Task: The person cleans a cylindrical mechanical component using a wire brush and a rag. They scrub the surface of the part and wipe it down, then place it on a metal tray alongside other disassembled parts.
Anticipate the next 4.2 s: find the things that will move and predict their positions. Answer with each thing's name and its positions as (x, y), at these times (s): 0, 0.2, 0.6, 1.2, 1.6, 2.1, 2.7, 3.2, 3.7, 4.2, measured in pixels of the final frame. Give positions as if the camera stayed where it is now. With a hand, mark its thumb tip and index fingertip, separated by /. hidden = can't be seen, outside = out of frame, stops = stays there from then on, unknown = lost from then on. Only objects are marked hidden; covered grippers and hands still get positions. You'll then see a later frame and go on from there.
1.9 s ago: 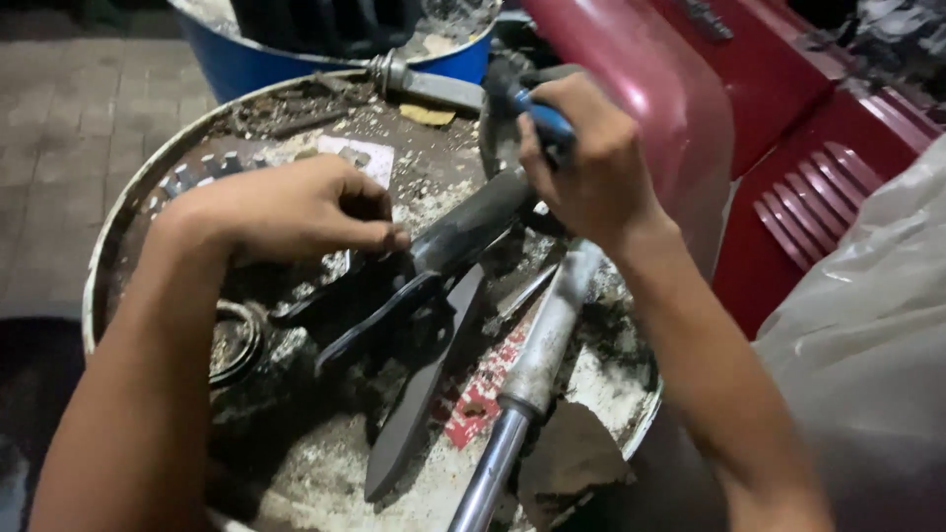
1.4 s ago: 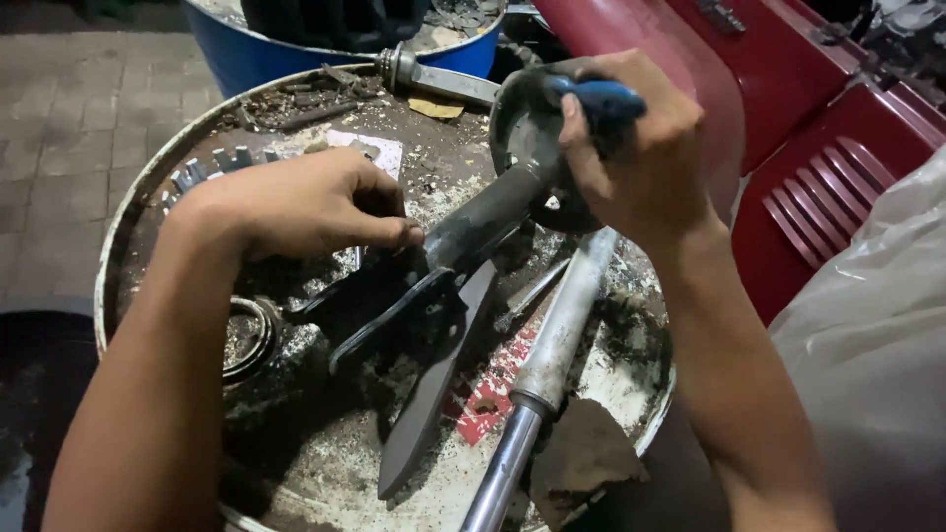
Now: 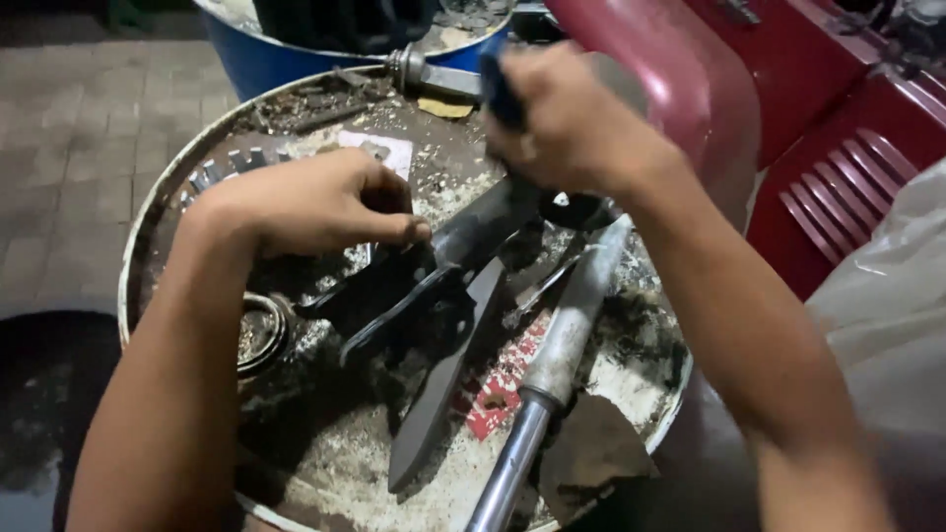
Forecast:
blue-handled brush: (503, 96) (504, 85) (523, 73) (531, 76) (613, 55) (617, 160) (621, 296) (576, 298) stops
dirty brown rag: (591, 452) (591, 452) (591, 452) (591, 452) (591, 452) (591, 452) (591, 452) (598, 449) (496, 184) (483, 183)
right hand: (497, 110)/(515, 115) (497, 110)/(516, 105) (505, 81)/(528, 88) (501, 86)/(523, 97) (659, 29)/(687, 71) (701, 49)/(724, 107) (648, 329)/(619, 274) (635, 459)/(585, 419) (512, 201)/(486, 185) (497, 201)/(479, 192)

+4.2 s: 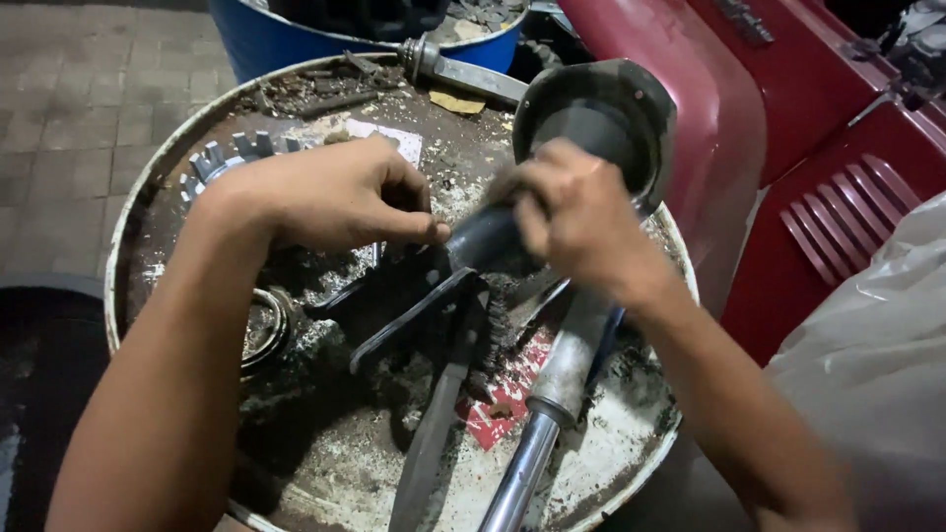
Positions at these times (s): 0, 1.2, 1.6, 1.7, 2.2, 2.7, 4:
black shock absorber strut: (488, 236) (511, 216) (487, 222) (491, 229) (470, 219) (411, 244) (397, 317)
dirty brown rag: (503, 189) (473, 257) (466, 255) (523, 241) (423, 276) (389, 297) (400, 249)
left hand: (449, 237)/(417, 257) (450, 234)/(410, 252) (444, 232)/(402, 253) (447, 231)/(400, 255) (410, 182)/(389, 221) (382, 160)/(330, 188) outside
right hand: (518, 209)/(499, 198) (514, 289)/(473, 268) (506, 267)/(460, 253) (552, 239)/(507, 218) (442, 271)/(419, 268) (395, 310)/(405, 309) (395, 246)/(396, 249)

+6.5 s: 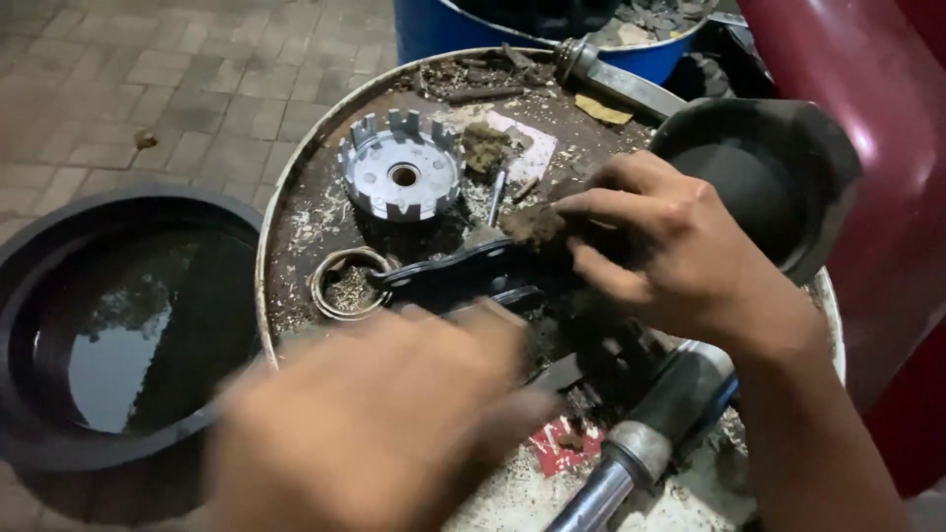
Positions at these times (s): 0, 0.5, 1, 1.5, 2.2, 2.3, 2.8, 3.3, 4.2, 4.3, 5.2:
black shock absorber strut: (569, 259) (604, 276) (603, 297) (636, 256) (636, 256) (636, 256) (636, 256) (636, 256) (592, 322) (613, 307) (608, 279)
dirty brown rag: (538, 226) (585, 229) (598, 242) (619, 337) (569, 307) (636, 355) (575, 303) (585, 301) (583, 267) (672, 229) (711, 234)
right hand: (565, 248)/(549, 202) (621, 257)/(595, 210) (620, 285)/(599, 217) (642, 353)/(608, 329) (595, 359)/(576, 330) (641, 367)/(605, 338) (595, 325)/(568, 307) (615, 325)/(589, 290) (610, 290)/(594, 265) (675, 251)/(650, 237) (735, 256)/(762, 232)

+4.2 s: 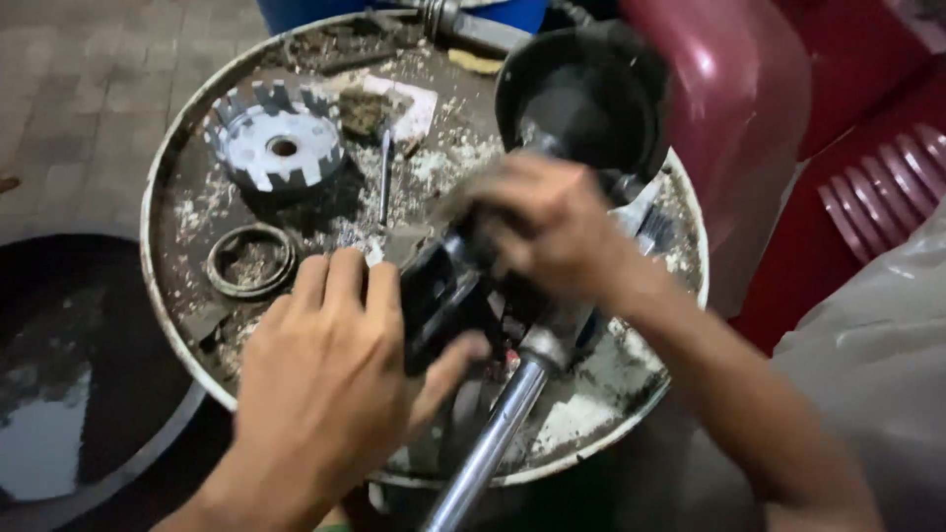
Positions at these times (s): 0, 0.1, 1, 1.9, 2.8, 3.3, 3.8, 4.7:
black shock absorber strut: (473, 248) (490, 233) (486, 213) (532, 202) (508, 200) (507, 206) (542, 208) (509, 165)
dirty brown rag: (458, 204) (528, 159) (560, 157) (659, 118) (581, 41) (597, 36) (681, 92) (668, 102)
left hand: (484, 354)/(380, 308) (459, 342)/(379, 312) (383, 294)/(356, 231) (475, 338)/(475, 305) (453, 405)/(379, 319) (405, 332)/(400, 391) (452, 360)/(433, 383) (330, 384)/(369, 393)
right hand: (485, 220)/(466, 200) (535, 177)/(513, 169) (585, 174)/(596, 147) (681, 132)/(696, 101) (564, 64)/(596, 26) (588, 56)/(593, 52) (674, 103)/(680, 77) (656, 107)/(678, 82)

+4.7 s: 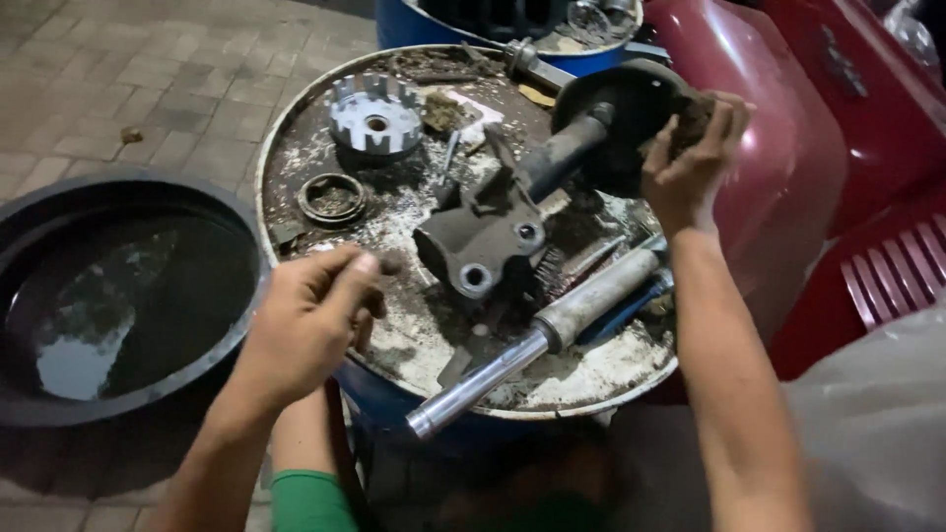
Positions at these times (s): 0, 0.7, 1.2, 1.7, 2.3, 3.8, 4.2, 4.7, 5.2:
black shock absorber strut: (550, 163) (562, 158) (548, 166) (549, 163) (549, 138) (544, 122) (539, 129) stops
dirty brown rag: (689, 124) (728, 147) (575, 116) (590, 120) (613, 222) hidden hidden hidden hidden
white and black toothbrush: (591, 256) (591, 256) (591, 256) (591, 256) (591, 256) (549, 169) (579, 151) (573, 160) (547, 173)
left hand: (378, 259)/(402, 282) (501, 312)/(425, 220) (475, 304)/(414, 202) (470, 308)/(412, 203) (438, 248)/(395, 136) (496, 81)/(483, 98) (491, 97)/(475, 104) (492, 94)/(481, 104) (490, 95)/(471, 101)
right hand: (679, 127)/(698, 108) (712, 138)/(732, 127) (612, 128)/(584, 114) (597, 137)/(577, 121) (620, 233)/(606, 209) (551, 189)/(536, 165) (569, 175)/(554, 156) (568, 182)/(556, 168) (548, 187)/(532, 168)

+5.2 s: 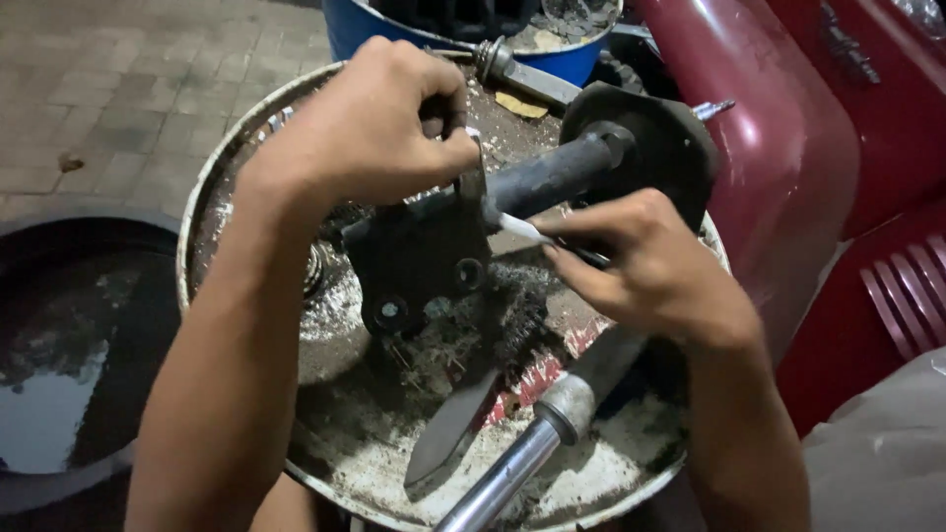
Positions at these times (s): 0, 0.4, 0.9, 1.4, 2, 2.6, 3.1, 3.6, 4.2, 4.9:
white and black toothbrush: (544, 239) (544, 250) (581, 217) (529, 279) (525, 303) (548, 308) (556, 322) (562, 293) (542, 289) (534, 289)
left hand: (462, 145)/(439, 155) (462, 145)/(441, 159) (456, 144)/(432, 156) (455, 144)/(435, 156) (454, 144)/(428, 160) (452, 149)/(446, 156) (455, 149)/(429, 159) (457, 149)/(417, 154) (452, 148)/(417, 150) (452, 143)/(395, 161)
right hand: (545, 255)/(523, 230) (546, 264)/(526, 241) (567, 242)/(551, 220) (539, 281)/(519, 250) (534, 284)/(517, 270) (539, 284)/(528, 250) (543, 290)/(521, 266) (550, 278)/(530, 269) (545, 300)/(520, 254) (560, 296)/(524, 266)

